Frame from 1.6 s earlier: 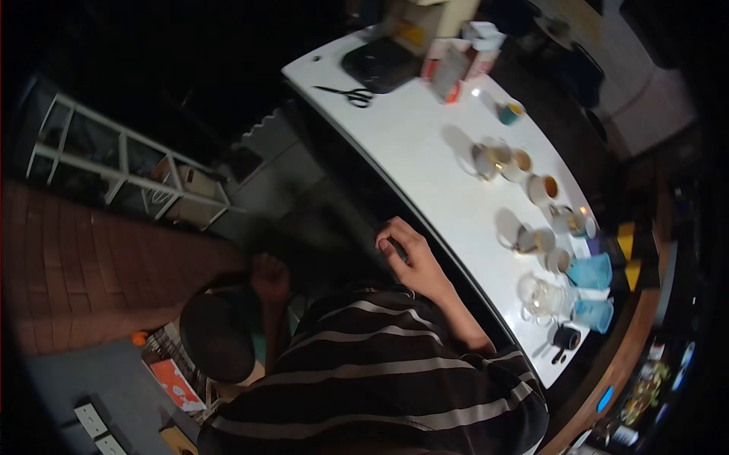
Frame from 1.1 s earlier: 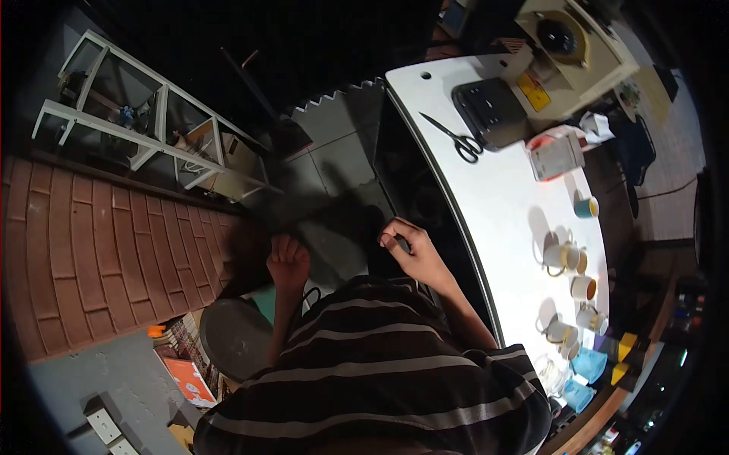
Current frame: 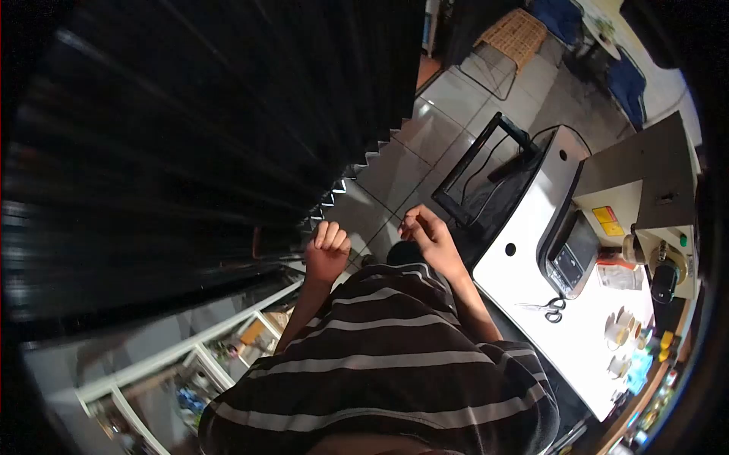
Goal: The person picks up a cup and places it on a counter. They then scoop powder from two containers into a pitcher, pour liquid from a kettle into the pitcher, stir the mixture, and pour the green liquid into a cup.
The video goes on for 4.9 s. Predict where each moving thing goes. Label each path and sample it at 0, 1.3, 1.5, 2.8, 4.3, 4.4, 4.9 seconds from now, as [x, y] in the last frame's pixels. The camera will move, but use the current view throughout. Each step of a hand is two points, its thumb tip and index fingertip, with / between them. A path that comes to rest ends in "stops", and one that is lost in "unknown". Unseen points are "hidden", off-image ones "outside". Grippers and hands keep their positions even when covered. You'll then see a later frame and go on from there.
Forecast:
left hand: [324, 234]/[316, 245] [469, 23]/[468, 29] [481, 5]/[479, 10] [609, 63]/[610, 64] [669, 197]/[670, 197] [670, 201]/[672, 201] [671, 210]/[673, 210]
right hand: [408, 219]/[405, 223] [488, 54]/[486, 63] [495, 36]/[494, 43] [618, 80]/[613, 80] [635, 275]/[625, 285] [636, 277]/[627, 289] [642, 274]/[636, 281]

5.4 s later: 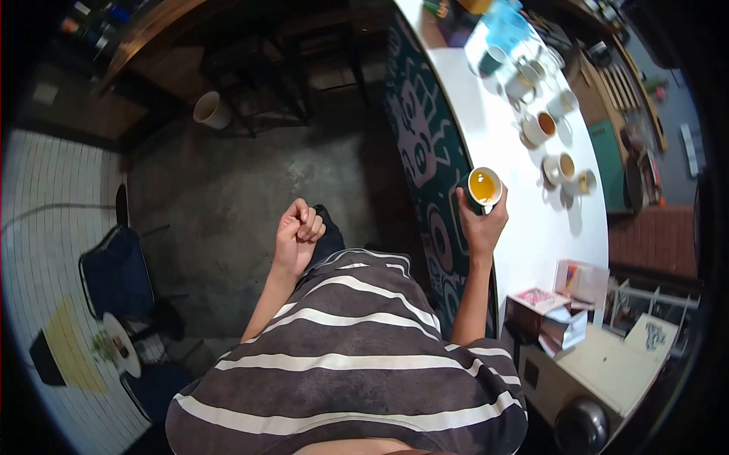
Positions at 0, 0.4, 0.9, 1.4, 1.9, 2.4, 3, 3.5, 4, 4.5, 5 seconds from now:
teal cup of orange drink: [482, 189] [332, 123] [176, 103] [131, 87] [123, 44] [127, 38] [129, 38] [133, 29] stops
left hand: [309, 216]/[302, 216] [223, 208]/[216, 211] [141, 197]/[138, 201] [127, 187]/[125, 190] [118, 147]/[116, 150] [116, 137]/[115, 141] stops
right hand: [459, 188]/[486, 176] [317, 141]/[335, 107] [178, 120]/[181, 93] [132, 98]/[135, 80] [121, 51]/[124, 41] [124, 45]/[129, 33] [126, 45]/[131, 35] [130, 37]/[136, 24] [133, 32]/[140, 19] [127, 25]/[125, 19] [135, 99]/[134, 92]

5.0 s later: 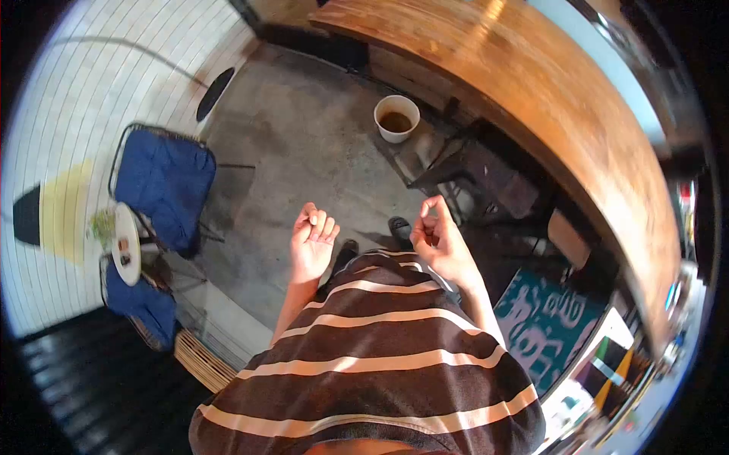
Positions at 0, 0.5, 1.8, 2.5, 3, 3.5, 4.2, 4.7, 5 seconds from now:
left hand: [317, 218]/[311, 221] [349, 305]/[346, 302] outside outside outside outside outside outside outside
right hand: [415, 234]/[422, 214] [386, 368]/[387, 368] outside outside outside outside outside outside outside

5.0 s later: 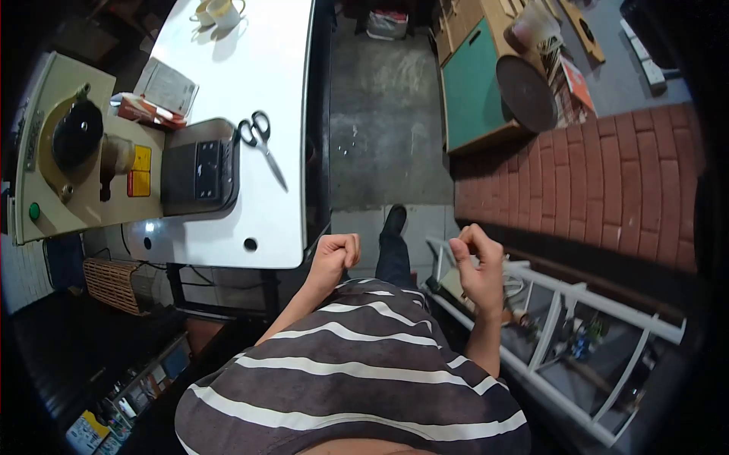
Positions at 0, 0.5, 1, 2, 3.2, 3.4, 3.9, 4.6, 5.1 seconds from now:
left hand: [354, 254]/[348, 260] [450, 126]/[446, 130] outside/[432, 8] outside outside outside outside outside outside
right hand: [450, 238]/[463, 248] [511, 116]/[516, 117] [473, 10]/[483, 20] outside outside outside outside stops

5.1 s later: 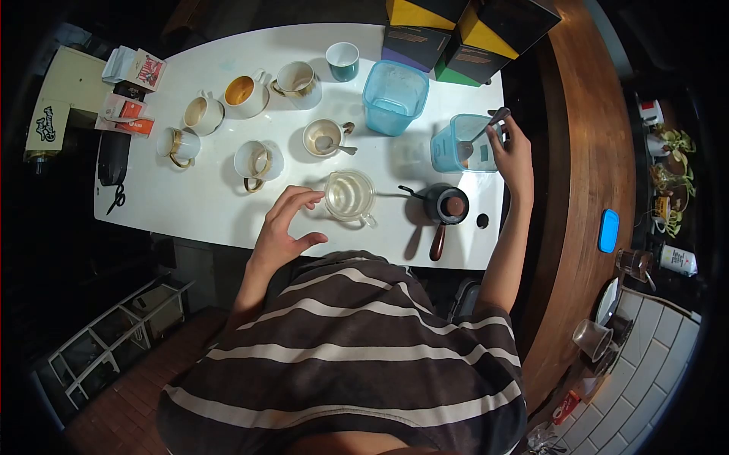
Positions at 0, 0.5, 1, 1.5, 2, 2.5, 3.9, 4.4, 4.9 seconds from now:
blue plastic container of orange powder: [465, 143] [471, 150] [396, 187] [363, 164] [361, 159] [356, 166] [353, 164] [344, 159] [344, 163]
long metal spoon: [482, 132] [487, 141] [430, 180] [374, 183] [357, 204] [379, 187] [399, 187] [399, 179] [390, 187]
left hand: [331, 239]/[323, 192] [352, 242]/[348, 194] [386, 208]/[370, 134] [357, 187]/[321, 128] [355, 181]/[317, 126] [352, 183]/[315, 131] [346, 184]/[309, 132] [337, 182]/[300, 130] [337, 183]/[297, 133]
right hand: [486, 124]/[493, 117] [491, 124]/[498, 126] [434, 156]/[432, 143] [396, 206]/[401, 185] [375, 223]/[372, 201] [405, 197]/[399, 185] [451, 191]/[441, 186] [464, 177]/[452, 174] [428, 191]/[427, 189]

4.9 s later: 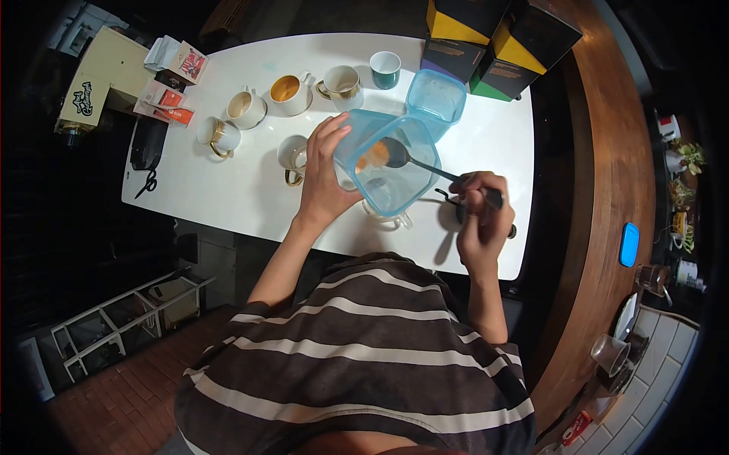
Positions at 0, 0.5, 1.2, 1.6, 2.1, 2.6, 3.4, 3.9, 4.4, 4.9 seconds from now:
blue plastic container of orange powder: [386, 162] [389, 167] [388, 166] [371, 161] [324, 168] [302, 172] [313, 174] [324, 204] [350, 171] [345, 200]
long metal spoon: [439, 172] [431, 174] [436, 176] [446, 171] [489, 184] [421, 201] [489, 124] [437, 96] stops
left hand: [380, 178]/[351, 124] [385, 185]/[357, 131] [382, 179]/[355, 129] [367, 179]/[336, 124] [330, 197]/[284, 145] [314, 200]/[264, 156] [329, 198]/[276, 151] [318, 191]/[287, 158] [314, 175]/[317, 139] [308, 172]/[313, 157]
right hand: [468, 184]/[468, 182] [452, 184]/[455, 181] [478, 181]/[469, 180] [507, 177]/[498, 172] [552, 193]/[544, 185] [441, 221]/[436, 205] [525, 139]/[520, 129] [448, 92]/[440, 88] [458, 103]/[444, 94] [454, 105]/[445, 97]

